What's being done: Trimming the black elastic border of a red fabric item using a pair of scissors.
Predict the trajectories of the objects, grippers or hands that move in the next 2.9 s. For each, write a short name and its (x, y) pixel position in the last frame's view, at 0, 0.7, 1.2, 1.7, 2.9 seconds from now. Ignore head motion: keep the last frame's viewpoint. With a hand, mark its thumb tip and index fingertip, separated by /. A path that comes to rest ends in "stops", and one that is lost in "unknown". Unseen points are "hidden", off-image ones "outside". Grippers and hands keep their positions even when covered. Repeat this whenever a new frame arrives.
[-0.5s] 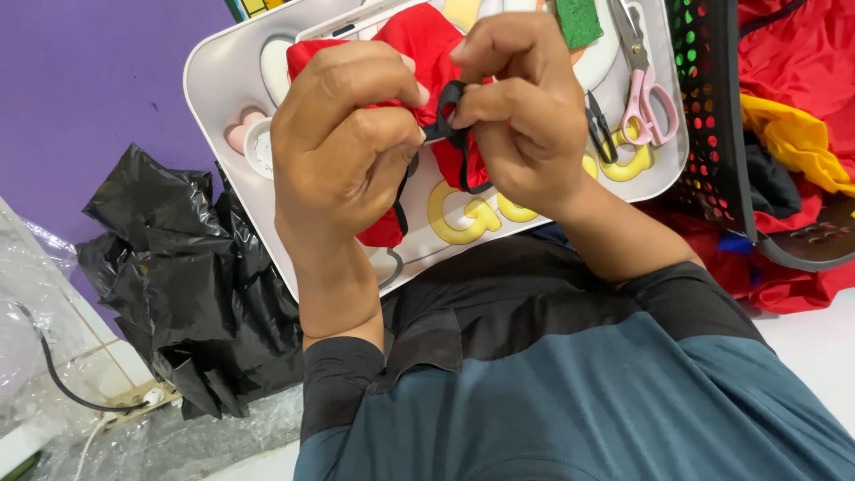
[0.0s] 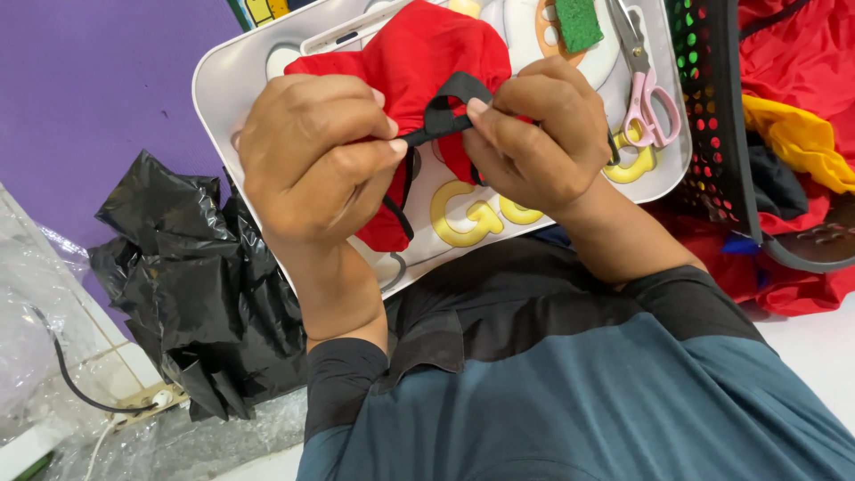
red fabric item with black elastic border: (407, 94) (411, 93) (413, 76) (391, 101) (357, 166)
left hand: (389, 105)/(392, 153) (388, 118)/(389, 164) (406, 105)/(389, 139) (299, 157)/(324, 190) (374, 194)/(363, 187)
right hand: (477, 95)/(485, 116) (501, 98)/(505, 113) (433, 96)/(433, 98) (495, 52)/(508, 70) (438, 185)/(430, 211)

